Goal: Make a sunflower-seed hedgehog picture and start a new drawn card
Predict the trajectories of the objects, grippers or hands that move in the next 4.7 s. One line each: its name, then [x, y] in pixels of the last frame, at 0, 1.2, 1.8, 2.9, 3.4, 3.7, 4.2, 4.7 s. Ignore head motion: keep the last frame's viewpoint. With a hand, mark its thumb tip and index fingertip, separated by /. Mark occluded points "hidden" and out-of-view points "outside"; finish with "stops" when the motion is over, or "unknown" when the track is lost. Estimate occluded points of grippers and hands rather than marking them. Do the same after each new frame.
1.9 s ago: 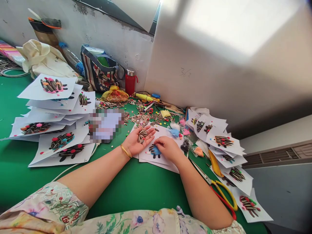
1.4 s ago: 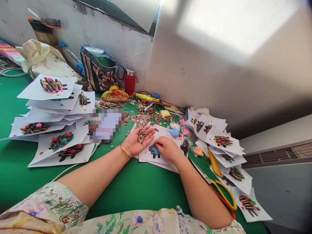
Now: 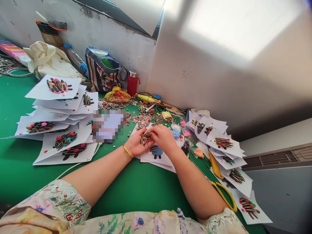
right hand: [152, 132]/[149, 132] [158, 147]/[156, 148] [157, 139]/[154, 138] [160, 149]/[158, 149] [158, 149]/[156, 150] [159, 150]/[156, 150] [148, 138]/[144, 136] [162, 142]/[158, 141]

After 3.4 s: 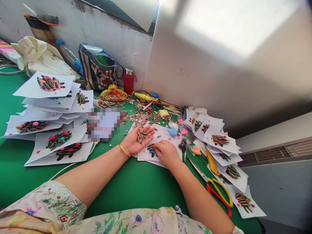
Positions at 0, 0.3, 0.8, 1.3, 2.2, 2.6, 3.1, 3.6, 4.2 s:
right hand: [155, 147]/[153, 148] [156, 148]/[153, 148] [145, 137]/[141, 135] [158, 140]/[155, 139] [157, 150]/[155, 151] [156, 150]/[154, 151] [156, 151]/[154, 151] [157, 154]/[157, 153] [157, 152]/[158, 155]

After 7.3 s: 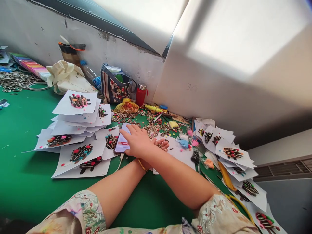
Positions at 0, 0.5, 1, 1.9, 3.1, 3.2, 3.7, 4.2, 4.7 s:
handful of sunflower seeds: hidden hidden [156, 151] [159, 151] [154, 147] [154, 147] [154, 147] [157, 148] [161, 155]
left hand: [156, 139]/[164, 139] [157, 139]/[164, 139] [157, 138]/[163, 138] [159, 139]/[168, 140] [154, 137]/[162, 136] [154, 137]/[162, 136] [154, 137]/[162, 136] [156, 136]/[165, 137] [161, 139]/[173, 143]
right hand: [128, 150]/[121, 130] [130, 149]/[123, 132] [158, 143]/[153, 135] [175, 157]/[171, 155] [176, 156]/[175, 158] [176, 155]/[174, 157] [174, 155]/[172, 156] [174, 153]/[171, 152] [170, 152]/[166, 151]

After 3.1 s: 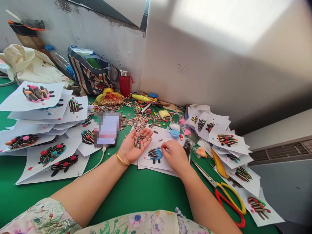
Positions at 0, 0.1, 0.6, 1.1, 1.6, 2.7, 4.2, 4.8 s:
handful of sunflower seeds: [138, 141] [138, 141] [139, 141] [141, 143] [145, 149] [139, 142] [145, 150] [138, 142]
left hand: [137, 130]/[146, 128] [137, 130]/[146, 128] [138, 130]/[147, 128] [139, 130]/[150, 129] [144, 132]/[158, 135] [137, 129]/[147, 128] [145, 132]/[161, 138] [136, 128]/[147, 128]
right hand: [163, 149]/[162, 151] [163, 148]/[161, 150] [161, 148]/[159, 149] [159, 146]/[156, 145] [153, 146]/[150, 145] [161, 151]/[159, 152] [164, 144]/[159, 142] [167, 151]/[164, 153]

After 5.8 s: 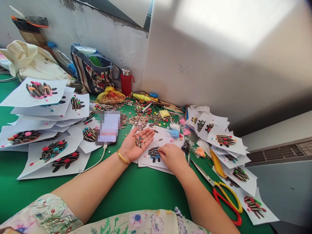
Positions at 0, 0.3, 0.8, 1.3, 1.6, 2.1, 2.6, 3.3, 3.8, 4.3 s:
handful of sunflower seeds: [139, 141] [141, 142] [143, 147] [147, 150] [148, 150] [138, 140] [138, 140] [139, 140] [139, 140] [143, 143]
left hand: [138, 128]/[149, 128] [139, 128]/[151, 128] [145, 131]/[158, 134] [155, 141]/[158, 140] [155, 141]/[157, 140] [142, 130]/[144, 129] [142, 131]/[145, 129] [142, 131]/[145, 129] [142, 132]/[145, 129] [142, 129]/[153, 132]
right hand: [161, 152]/[158, 153] [158, 150]/[156, 151] [148, 148]/[145, 145] [162, 140]/[158, 141] [160, 142]/[158, 140] [165, 154]/[160, 154] [165, 155]/[160, 155] [161, 154]/[159, 154] [161, 153]/[158, 155] [155, 149]/[151, 145]

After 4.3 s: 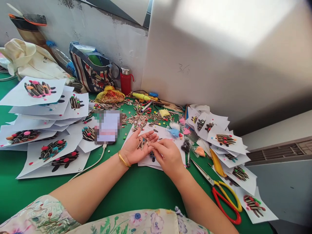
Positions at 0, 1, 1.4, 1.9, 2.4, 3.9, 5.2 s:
left hand: [142, 129]/[152, 131] [135, 127]/[145, 127] [137, 127]/[146, 128] [138, 128]/[146, 129] [138, 128]/[147, 129] [137, 127]/[148, 128] [140, 128]/[152, 129]
right hand: [155, 149]/[150, 145] [165, 155]/[161, 155] [164, 155]/[161, 156] [161, 155]/[158, 156] [162, 155]/[160, 155] [166, 149]/[163, 149] [156, 148]/[153, 147]

